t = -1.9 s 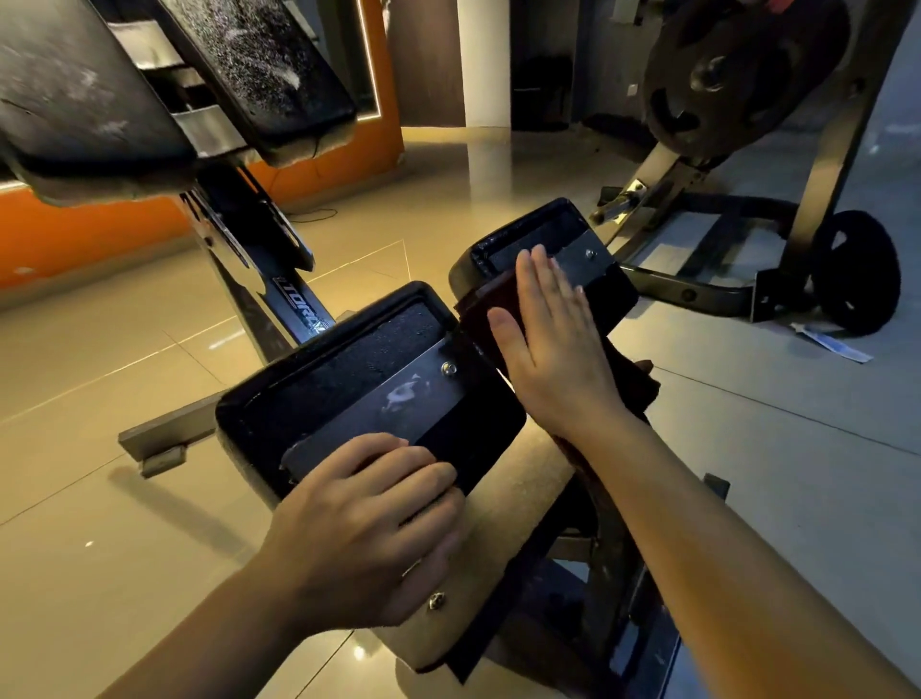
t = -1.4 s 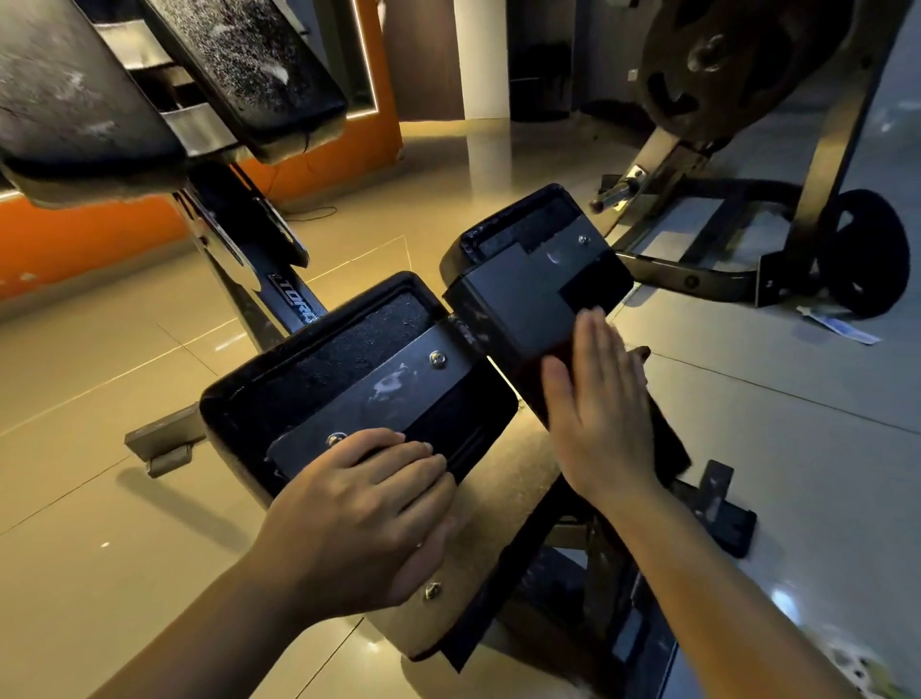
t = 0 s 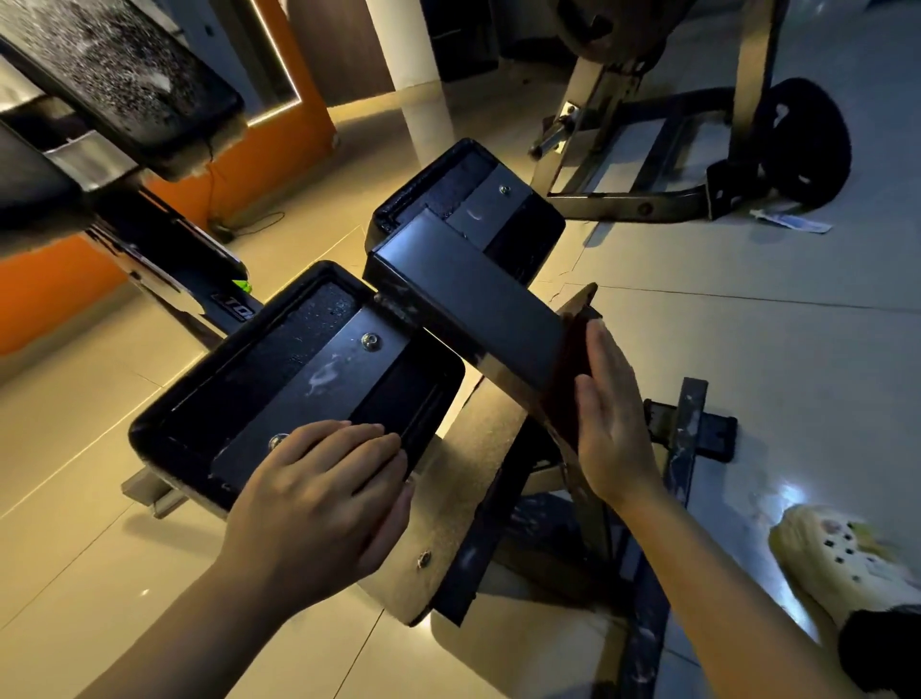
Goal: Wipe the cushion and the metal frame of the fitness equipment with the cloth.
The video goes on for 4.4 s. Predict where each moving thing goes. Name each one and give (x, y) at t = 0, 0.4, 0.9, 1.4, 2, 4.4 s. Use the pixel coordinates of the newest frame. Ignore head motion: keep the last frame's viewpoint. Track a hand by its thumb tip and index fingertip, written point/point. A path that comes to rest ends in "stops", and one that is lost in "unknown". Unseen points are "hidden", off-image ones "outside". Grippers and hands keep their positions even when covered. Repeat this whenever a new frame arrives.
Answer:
dark red cloth: (570, 378) (549, 378) (569, 381) (611, 496) (614, 460) (614, 427)
left hand: (406, 478)/(401, 456) (404, 479)/(399, 462) (404, 478)/(395, 460) (406, 479)/(408, 438) (423, 490)/(418, 435) (407, 490)/(415, 432)
right hand: (579, 371)/(589, 320) (550, 357)/(584, 316) (579, 376)/(593, 329) (634, 473)/(635, 467) (624, 448)/(636, 411) (624, 422)/(636, 406)

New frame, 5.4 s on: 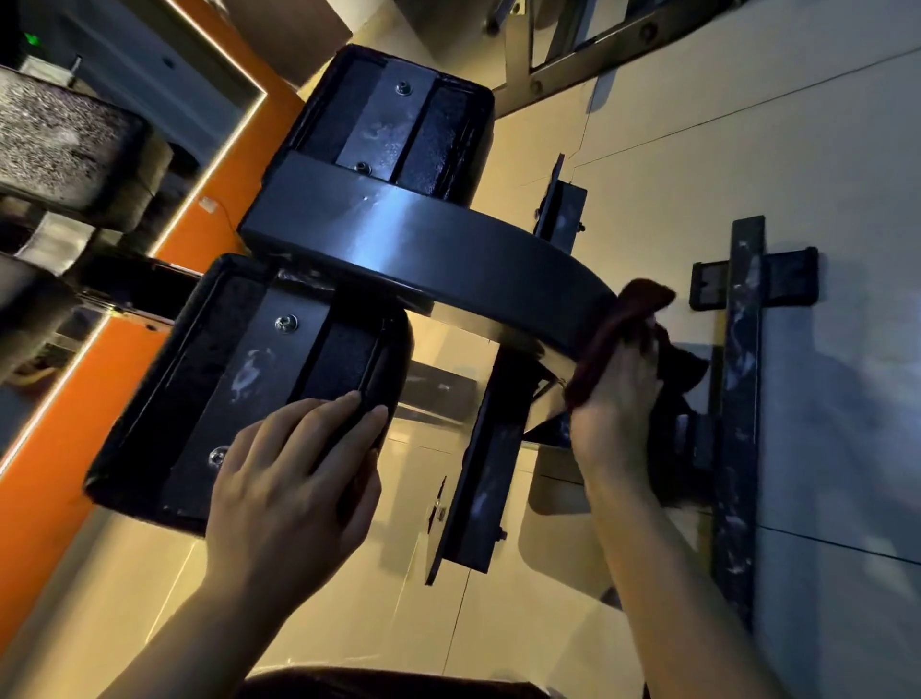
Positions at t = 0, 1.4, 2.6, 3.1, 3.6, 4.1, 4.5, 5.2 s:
dark red cloth: (626, 331) (470, 221) (359, 242) (416, 225) (364, 238) (257, 210) (233, 278) (236, 273)
left hand: (372, 459)/(371, 406) (379, 468)/(377, 428) (373, 461)/(371, 403) (367, 452)/(370, 402) (382, 505)/(367, 491) (83, 419)/(134, 396) (44, 428)/(108, 412) (33, 503)/(120, 468)
right hand: (593, 353)/(617, 318) (447, 227)/(481, 181) (354, 249)/(356, 178) (387, 196)/(409, 146) (352, 267)/(366, 182) (208, 185)/(245, 160) (195, 258)/(232, 252) (195, 250)/(237, 242)

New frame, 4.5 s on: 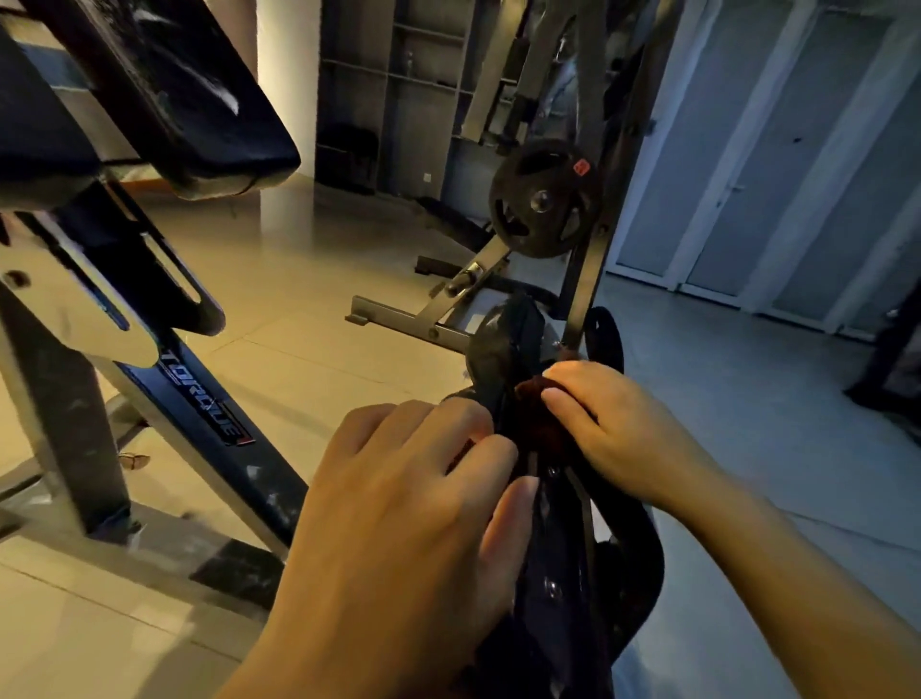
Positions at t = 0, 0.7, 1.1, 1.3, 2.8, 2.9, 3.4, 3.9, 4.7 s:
dark red cloth: (538, 411) (537, 407) (538, 411) (571, 424) (583, 414) (588, 432) (564, 401) (617, 478) (574, 411)
left hand: (529, 485)/(504, 486) (550, 580)/(534, 564) (547, 571)/(523, 569) (546, 578)/(515, 574) (535, 568)/(508, 581) (532, 570)/(510, 581) (527, 578)/(508, 584) (617, 661)/(569, 632) outside
right hand: (542, 384)/(526, 386) (536, 376)/(526, 381) (547, 385)/(529, 373) (595, 427)/(587, 383) (568, 417)/(598, 365) (580, 448)/(614, 391) (563, 396)/(587, 353) (593, 484)/(623, 436) (564, 416)/(581, 374)

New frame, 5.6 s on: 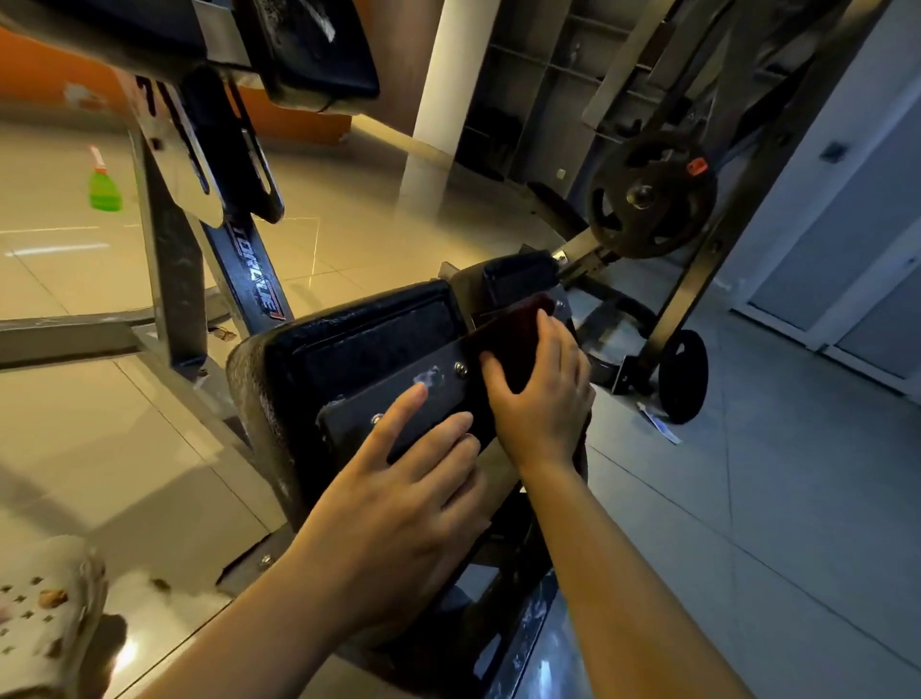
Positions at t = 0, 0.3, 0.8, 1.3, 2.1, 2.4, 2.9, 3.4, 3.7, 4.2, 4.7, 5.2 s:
dark red cloth: (511, 339) (536, 399) (545, 389) (506, 331) (520, 386) (560, 469) (569, 516) (543, 435) (558, 537) (556, 544) (555, 541) (505, 602)
left hand: (466, 506)/(452, 469) (471, 490)/(442, 468) (469, 499)/(453, 465) (462, 498)/(447, 485) (461, 501)/(431, 499) (458, 502)/(431, 499) (455, 501)/(427, 499) (453, 500)/(424, 500) (453, 499)/(431, 498) (463, 497)/(427, 499) (452, 496)/(426, 495) (449, 497)/(428, 484)
right hand: (488, 358)/(537, 314) (512, 412)/(558, 369) (521, 399)/(559, 355) (483, 337)/(541, 289) (500, 372)/(552, 321) (527, 469)/(593, 425) (526, 514)/(585, 486) (512, 445)/(571, 396) (521, 538)/(570, 505) (517, 541)/(570, 514) (520, 535)/(577, 509) (473, 600)/(534, 575)

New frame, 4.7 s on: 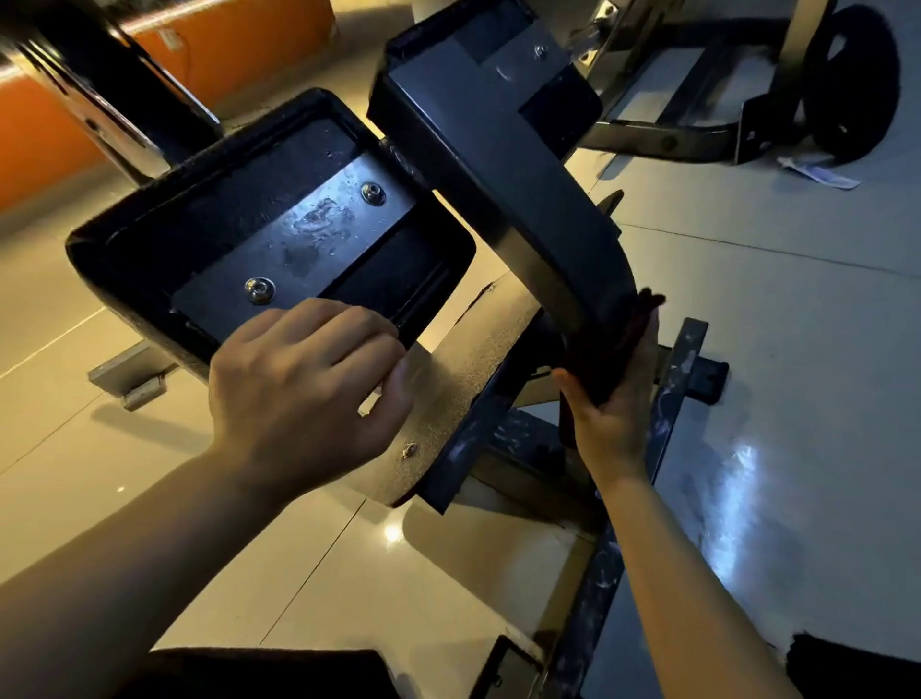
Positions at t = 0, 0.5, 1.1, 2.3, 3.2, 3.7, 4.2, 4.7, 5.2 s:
dark red cloth: (612, 353) (596, 431) (604, 366) (611, 425) (600, 396) (592, 464) (599, 430) (593, 443) (597, 364)
left hand: (397, 340)/(386, 349) (400, 343)/(384, 338) (504, 480)/(511, 432) (509, 464)/(488, 414) (511, 457)/(482, 424) (509, 461)/(484, 433) (509, 461)/(484, 432) (507, 459)/(483, 424) (509, 453)/(483, 425)
right hand: (558, 360)/(638, 309) (556, 438)/(628, 397) (558, 378)/(631, 331) (572, 426)/(626, 398) (569, 412)/(637, 364) (568, 483)/(611, 444) (561, 429)/(624, 386) (558, 447)/(617, 403) (560, 357)/(628, 306)

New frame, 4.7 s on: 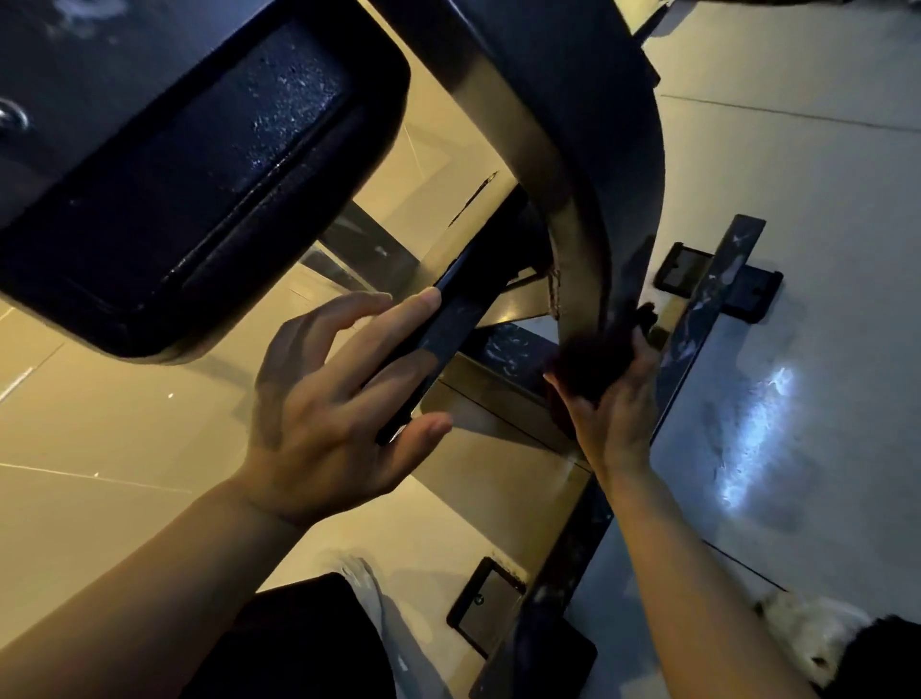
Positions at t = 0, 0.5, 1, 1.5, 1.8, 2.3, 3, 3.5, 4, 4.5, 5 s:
dark red cloth: (593, 368) (596, 264) (600, 347) (582, 496) outside outside (567, 542) (554, 571) (582, 510) (543, 586) (604, 480)
left hand: (450, 391)/(432, 344) (453, 383)/(432, 345) (439, 426)/(444, 392) (470, 565)/(481, 498) outside outside (474, 676)/(463, 661) (473, 692)/(444, 676) (478, 690)/(448, 673) (486, 687)/(447, 671) (459, 690)/(454, 662)
right hand: (552, 371)/(627, 319) (543, 254)/(648, 178) (564, 345)/(627, 299) (526, 512)/(587, 412) outside/(545, 638) (591, 693)/(590, 687) (569, 552)/(574, 497) (550, 601)/(563, 551) (582, 466)/(608, 421) (519, 579)/(559, 513) (574, 469)/(599, 427)

